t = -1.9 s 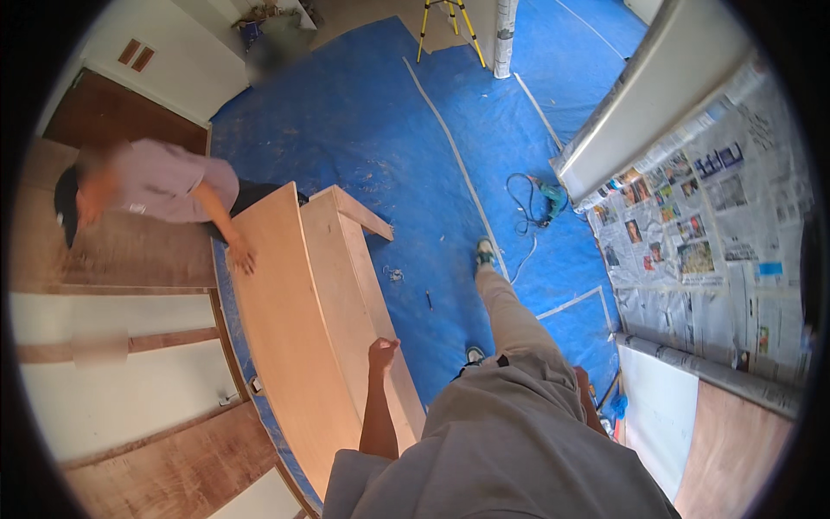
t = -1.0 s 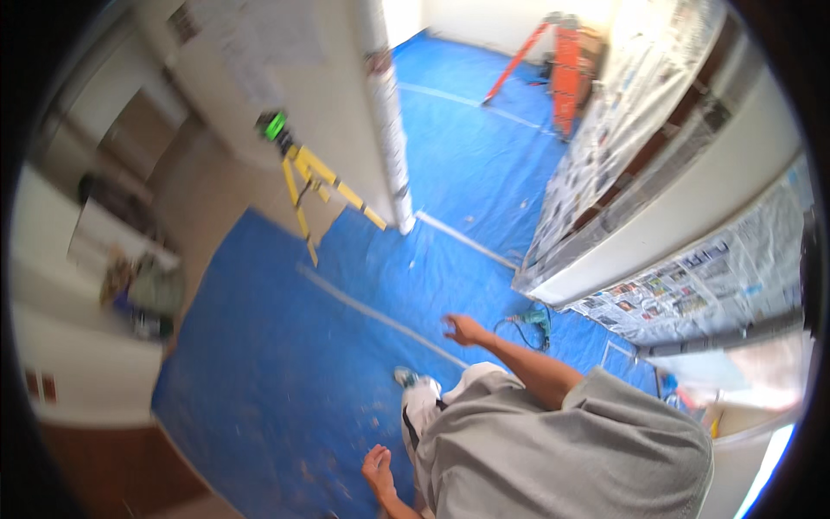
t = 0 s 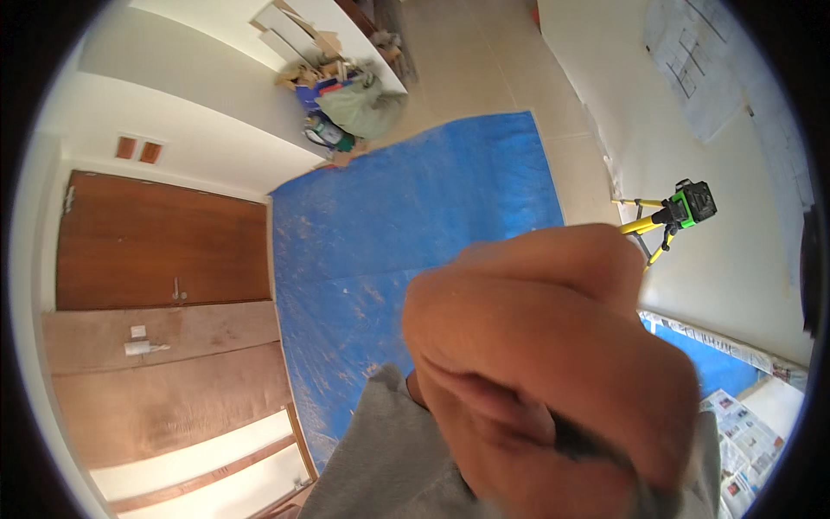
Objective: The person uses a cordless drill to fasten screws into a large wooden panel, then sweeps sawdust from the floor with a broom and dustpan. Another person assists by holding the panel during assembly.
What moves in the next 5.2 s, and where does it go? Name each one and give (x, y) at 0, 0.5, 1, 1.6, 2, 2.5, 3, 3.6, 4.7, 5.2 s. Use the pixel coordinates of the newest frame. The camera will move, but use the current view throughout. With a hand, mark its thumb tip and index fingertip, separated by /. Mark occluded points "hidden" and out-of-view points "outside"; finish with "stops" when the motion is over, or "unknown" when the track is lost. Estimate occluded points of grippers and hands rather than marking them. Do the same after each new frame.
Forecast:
left hand: outside/(607, 479) (272, 53)/(290, 37) (376, 221)/(378, 227) (411, 147)/(414, 151) (373, 115)/(377, 120) (488, 34)/(496, 32) (518, 98)/(529, 107) (536, 185)/(539, 178) (628, 402)/(625, 400) (623, 433)/(615, 424)
right hand: (602, 286)/(603, 283) (567, 303)/(571, 308) (526, 112)/(531, 125) (423, 26)/(430, 28) (429, 35)/(431, 36) (342, 77)/(344, 77) (389, 90)/(389, 95) (411, 336)/(408, 330) (513, 500)/(511, 496) outside

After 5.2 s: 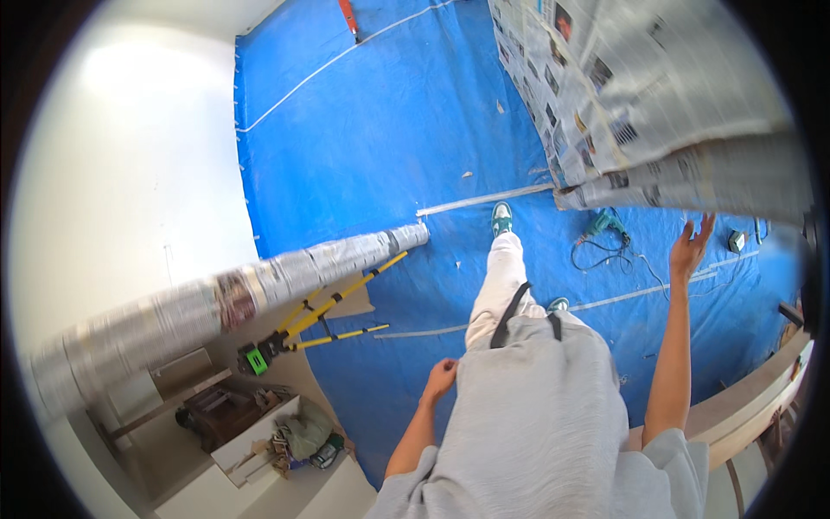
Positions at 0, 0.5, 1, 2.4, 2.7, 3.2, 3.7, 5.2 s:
left hand: (458, 361)/(455, 363) (397, 146)/(398, 144) (646, 289)/(648, 267) unknown
right hand: (694, 222)/(710, 216) (676, 244)/(681, 239) (655, 262)/(666, 238) (746, 351)/(741, 354) (786, 296)/(784, 297) unknown

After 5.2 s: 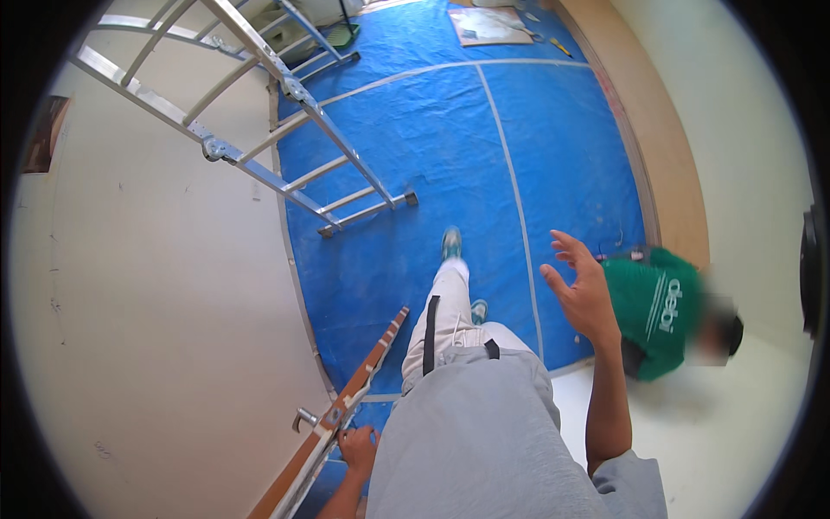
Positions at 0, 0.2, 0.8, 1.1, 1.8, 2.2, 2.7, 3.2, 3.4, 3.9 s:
straw broom with red handle: hidden hidden outside outside outside outside outside outside (406, 27) (400, 182)
green dustpan with long black handle: (340, 32) (340, 32) (340, 32) (340, 32) (340, 32) (347, 31) (377, 13) (410, 31) (419, 62) (445, 187)
newspaper-covered door: (331, 422) (266, 248) stops
left hand: (372, 435)/(368, 435) (396, 394)/(391, 393) (345, 50)/(343, 54) (395, 57)/(392, 67) outside (352, 10)/(350, 14) outside outside outside/(478, 8) (441, 94)/(450, 93)
right hand: (546, 269)/(556, 235) (522, 188)/(525, 165) (543, 85)/(554, 90) outside/(507, 1) outside outside outside outside outside (389, 57)/(381, 76)

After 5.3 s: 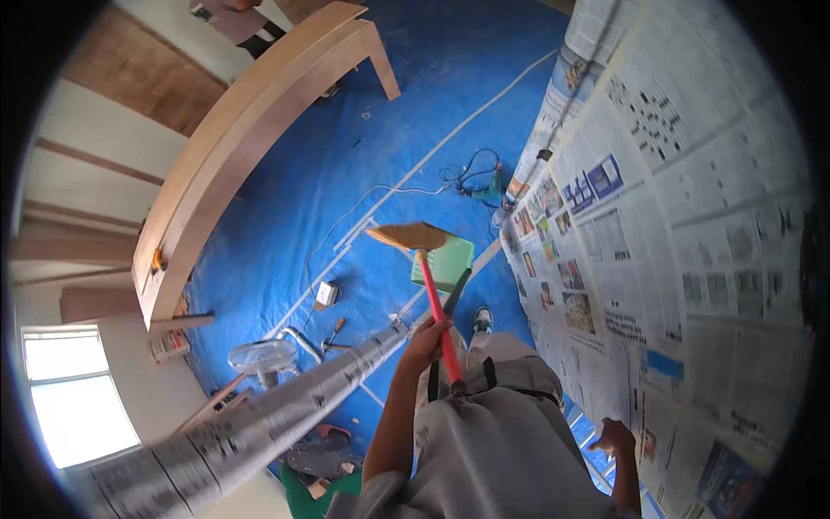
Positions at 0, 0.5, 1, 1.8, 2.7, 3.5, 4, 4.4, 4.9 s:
straw broom with red handle: (425, 270) (380, 178) (382, 129) (421, 27) outside outside outside outside outside
green dustpan with long black handle: (445, 266) (397, 164) (389, 115) (428, 10) outside outside outside outside outside
newspaper-covered door: (642, 272) (617, 301) outside stops
left hand: (451, 325)/(452, 326) (380, 196)/(384, 201) (376, 138)/(380, 146) (419, 15)/(422, 24) outside outside outside outside outside
right hand: (589, 448)/(609, 422) (508, 404)/(529, 403) (410, 197)/(430, 195) (407, 5)/(420, 17) outside outside outside outside outside

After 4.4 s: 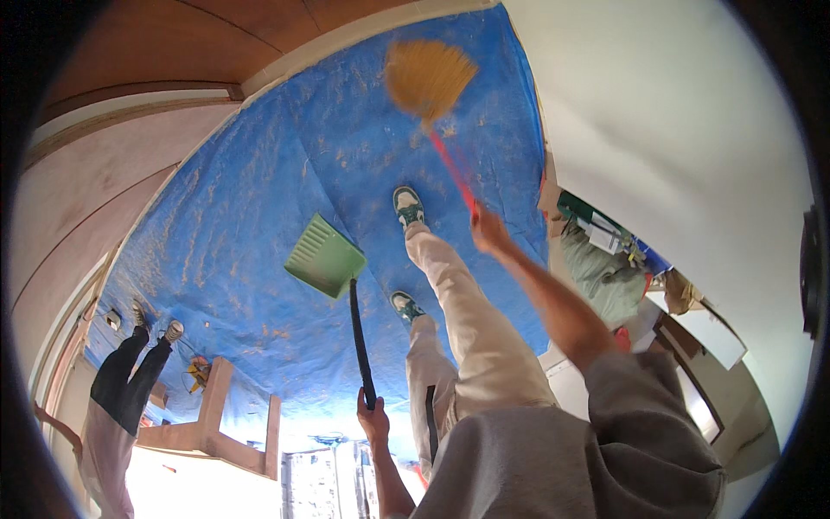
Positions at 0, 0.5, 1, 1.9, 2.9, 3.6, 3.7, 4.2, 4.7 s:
straw broom with red handle: (433, 134) (477, 160) (365, 173) (511, 175) (495, 275) (423, 334) (446, 330) (342, 391) (337, 305)
green dustpan with long black handle: (326, 258) (359, 278) (387, 325) (414, 324) (390, 349) (400, 365) (401, 366) (415, 366) (393, 369)
left hand: (380, 400)/(363, 389) (428, 394)/(413, 387) (479, 398)/(468, 396) (496, 386)/(486, 384) (475, 403)/(466, 399) (476, 400)/(470, 396) (480, 398)/(473, 394) (494, 398)/(488, 394) (475, 396)/(471, 392)
right hand: (476, 214)/(477, 203) (584, 268)/(582, 242) (422, 199)/(409, 181) (555, 222)/(545, 201) (526, 302)/(519, 286) (529, 388)/(517, 356) (533, 380)/(522, 352) (399, 390)/(390, 378) (434, 346)/(409, 316)

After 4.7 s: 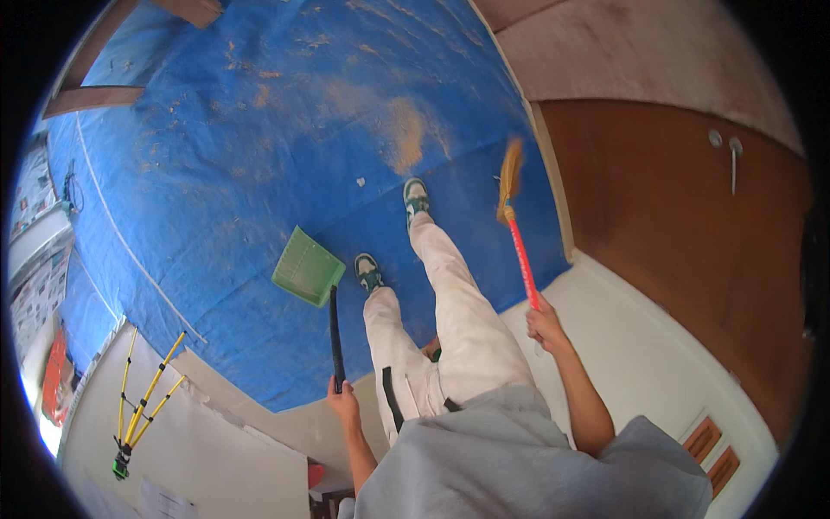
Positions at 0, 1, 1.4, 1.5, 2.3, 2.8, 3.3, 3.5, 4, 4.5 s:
straw broom with red handle: (512, 223) (504, 94) (467, 68) (512, 88) (377, 17) outside outside outside outside outside
green dustpan with long black handle: (309, 269) (355, 158) (357, 176) (352, 179) (305, 178) (294, 179) (334, 134) (323, 121) (307, 125) (303, 145)
left hand: (347, 381)/(335, 374) (385, 315)/(368, 309) (375, 321)/(358, 314) (372, 322)/(356, 316) (340, 320)/(326, 315) (369, 302)/(354, 303) (394, 254)/(378, 259) (403, 233)/(386, 238) (402, 229)/(383, 236) (394, 250)/(378, 257)
right hand: (527, 313)/(526, 286) (522, 147)/(517, 132) (538, 175)/(530, 146) (575, 204)/(571, 173) (454, 78)/(439, 64) (479, 14)/(471, 8) (482, 6)/outside outside (396, 10)/(384, 3) (501, 11)/outside

